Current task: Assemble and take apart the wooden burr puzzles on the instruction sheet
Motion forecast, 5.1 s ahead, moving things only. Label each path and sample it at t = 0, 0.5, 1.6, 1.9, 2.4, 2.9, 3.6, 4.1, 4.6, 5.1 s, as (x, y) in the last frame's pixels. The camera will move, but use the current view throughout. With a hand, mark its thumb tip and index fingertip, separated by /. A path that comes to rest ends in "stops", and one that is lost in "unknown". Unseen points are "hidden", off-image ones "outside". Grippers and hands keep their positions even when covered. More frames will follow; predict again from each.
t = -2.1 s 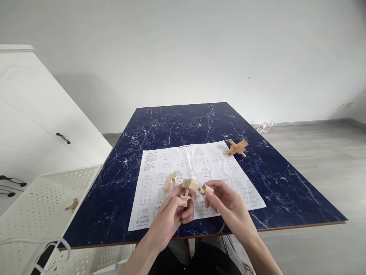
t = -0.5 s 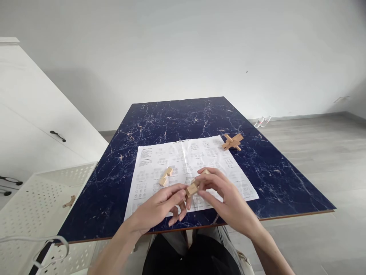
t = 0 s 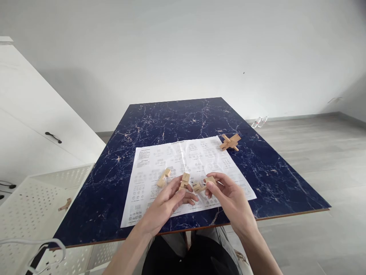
pale notched wooden block marked 1: (185, 183) (188, 182) (183, 193) (183, 193) (172, 203) (145, 198) (150, 195) (170, 188) (178, 191) (175, 192)
pale notched wooden block marked 3: (203, 185) (187, 185) (181, 184) (181, 186) (166, 199) (135, 198) (141, 194) (167, 184) (177, 185) (172, 186)
pale notched wooden block marked 2: (164, 178) (164, 178) (164, 178) (164, 178) (164, 178) (162, 181) (178, 187) (203, 187) (197, 183) (198, 187)
left hand: (188, 188)/(192, 177) (190, 192)/(190, 175) (182, 181)/(188, 180) (180, 184)/(186, 179) (179, 217)/(173, 187) (152, 206)/(143, 188) (159, 204)/(147, 182) (179, 198)/(167, 176) (186, 200)/(174, 178) (183, 201)/(171, 180)
right hand: (207, 181)/(205, 177) (192, 188)/(193, 184) (188, 186)/(189, 187) (187, 187)/(188, 189) (176, 194)/(176, 194) (164, 190)/(164, 172) (182, 185)/(173, 181) (204, 173)/(194, 188) (202, 182)/(193, 176) (204, 179)/(208, 216)

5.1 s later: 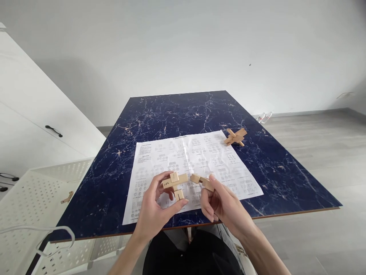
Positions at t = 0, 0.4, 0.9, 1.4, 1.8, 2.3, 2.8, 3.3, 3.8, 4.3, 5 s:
pale notched wooden block marked 1: (177, 187) (175, 185) (174, 185) (182, 192) (184, 192) (184, 193) (184, 192) (184, 196) (184, 196) (186, 198) (249, 155)
pale notched wooden block marked 3: (175, 181) (173, 180) (172, 179) (182, 186) (183, 187) (184, 188) (184, 189) (184, 192) (183, 197) (186, 196) (250, 155)
pale notched wooden block marked 2: (202, 183) (197, 180) (194, 185) (192, 196) (190, 195) (188, 196) (185, 198) (185, 201) (184, 199) (186, 197) (249, 155)
left hand: (186, 197)/(173, 175) (183, 195)/(170, 173) (182, 195)/(169, 172) (189, 204)/(180, 176) (192, 207)/(183, 179) (192, 207)/(184, 180) (192, 207)/(184, 180) (192, 214)/(185, 181) (193, 214)/(184, 180) (195, 212)/(185, 178) (154, 190)/(148, 174)
right hand: (208, 174)/(212, 213) (202, 173)/(197, 194) (197, 180)/(190, 171) (194, 194)/(185, 189) (191, 190)/(184, 191) (188, 192)/(182, 195) (185, 193)/(181, 200) (190, 191)/(188, 190) (192, 189)/(201, 205) (195, 188)/(204, 208) (255, 153)/(251, 168)

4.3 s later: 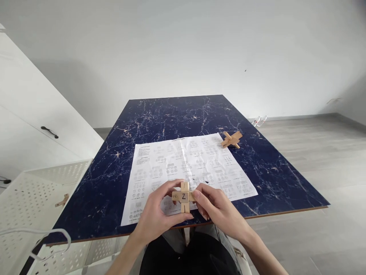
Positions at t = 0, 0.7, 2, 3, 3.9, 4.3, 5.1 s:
pale notched wooden block marked 1: (185, 198) (245, 157) stops
pale notched wooden block marked 3: (184, 196) (245, 157) (243, 159) stops
pale notched wooden block marked 2: (184, 197) (245, 157) stops
flat brown slotted wooden slat: (232, 140) (232, 140) (232, 140) (178, 187) (175, 193) (183, 174) hidden
flat brown wooden slat with side notch: (231, 141) (231, 141) (231, 141) (178, 189) (177, 201) (174, 197) (173, 195)
flat brown slotted wooden slat: (230, 139) (230, 139) (230, 139) (177, 184) (177, 192) (173, 189) (172, 189)
left hand: (193, 212)/(184, 180) (153, 192)/(147, 175) (145, 189)/(136, 174) (180, 219)/(167, 170) (185, 225)/(175, 177) (182, 217)/(172, 177) (182, 215)/(169, 174)
right hand: (194, 189)/(202, 208) (250, 155)/(247, 170) (243, 144)/(247, 150) (187, 180)/(196, 182) (187, 188)/(194, 189) (196, 174)/(199, 176) (175, 191)/(169, 184)

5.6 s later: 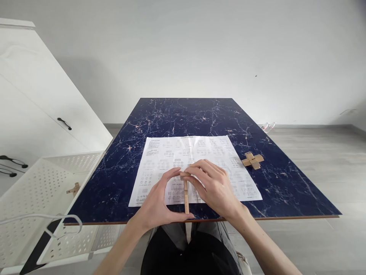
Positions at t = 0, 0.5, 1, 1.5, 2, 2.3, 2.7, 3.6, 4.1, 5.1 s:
flat brown slotted wooden slat: hidden hidden hidden (201, 170) (199, 171) (199, 173) (206, 176) (168, 157) (152, 149) (150, 148)
flat brown wooden slat with side notch: (186, 196) (182, 182) (187, 178) (180, 187) (192, 183) (196, 183) (204, 182) hidden hidden hidden
flat brown slotted wooden slat: (185, 174) (189, 163) (196, 158) (209, 158) (203, 165) (201, 166) (207, 170) (162, 148) (155, 145) (151, 144)
left hand: (193, 215)/(180, 169) (187, 187)/(188, 163) (191, 187)/(196, 164) (182, 185)/(183, 194) (189, 179)/(182, 186) (195, 179)/(189, 173) (214, 181)/(209, 161) (161, 150)/(160, 140) (162, 150)/(148, 136) (156, 144)/(148, 133)
right hand: (186, 174)/(183, 175) (192, 163)/(191, 165) (200, 157)/(197, 159) (214, 156)/(215, 159) (211, 167)/(206, 164) (210, 169)/(204, 165) (212, 168)/(205, 163) (212, 168)/(210, 163) (224, 173)/(223, 165) (254, 164)/(262, 153)

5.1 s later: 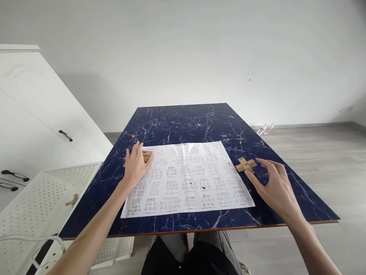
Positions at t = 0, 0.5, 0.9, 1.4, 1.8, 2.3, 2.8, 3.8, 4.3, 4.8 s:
pale notched wooden block marked 1: (245, 166) (240, 160) (195, 157) (183, 162) (181, 160) (181, 160) (181, 160) (180, 156) (180, 158) (181, 162)
pale notched wooden block marked 3: (246, 166) (241, 160) (196, 157) (183, 161) (183, 160) (184, 159) (182, 160) (184, 159) (184, 161) (184, 164)
pale notched wooden block marked 2: (246, 165) (241, 159) (195, 157) (183, 160) (181, 160) (180, 161) (182, 163) (157, 152) (135, 176) (134, 177)
left hand: (152, 154)/(144, 143) (168, 157)/(169, 150) (191, 175)/(186, 149) (187, 171)/(186, 154) (183, 165)/(188, 157) (181, 160)/(189, 159) (188, 173)/(186, 154) (166, 157)/(159, 146) (146, 177)/(133, 176) (168, 170)/(166, 157)
right hand: (247, 171)/(255, 159) (242, 162)/(246, 163) (202, 158)/(201, 155) (190, 163)/(188, 161) (190, 163)/(186, 160) (189, 163)/(185, 158) (188, 164)/(186, 160) (188, 163)/(190, 162) stops

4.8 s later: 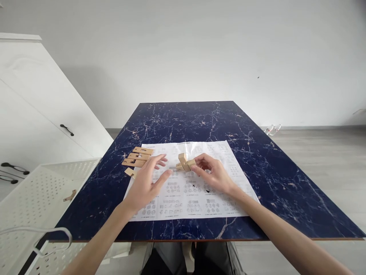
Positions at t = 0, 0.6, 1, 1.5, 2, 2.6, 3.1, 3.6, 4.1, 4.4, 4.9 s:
pale notched wooden block marked 1: (184, 162) (187, 164) (195, 178) (194, 177) (194, 181) (121, 193) (120, 192) (123, 189) (125, 187) (125, 187) (125, 183)
pale notched wooden block marked 3: (187, 165) (188, 164) (192, 164) (194, 162) (196, 153) (157, 176) (136, 176) stops
left hand: (169, 170)/(167, 156) (191, 168)/(188, 164) (191, 180)/(198, 182) (192, 176)/(198, 178) (196, 184)/(196, 180) (120, 183)/(118, 192) (118, 183)/(115, 194) (122, 181)/(122, 193) (121, 180)/(112, 173) (125, 179)/(117, 169) (142, 183)/(123, 163)
right hand: (192, 166)/(192, 166) (192, 161)/(196, 166) (194, 160)/(201, 169) (197, 158)/(205, 168) (202, 154)/(204, 159) (162, 181)/(166, 180) (142, 181)/(146, 178) (144, 185)/(144, 178) (211, 191)/(209, 188) (217, 196)/(214, 193) (222, 197)/(218, 197)

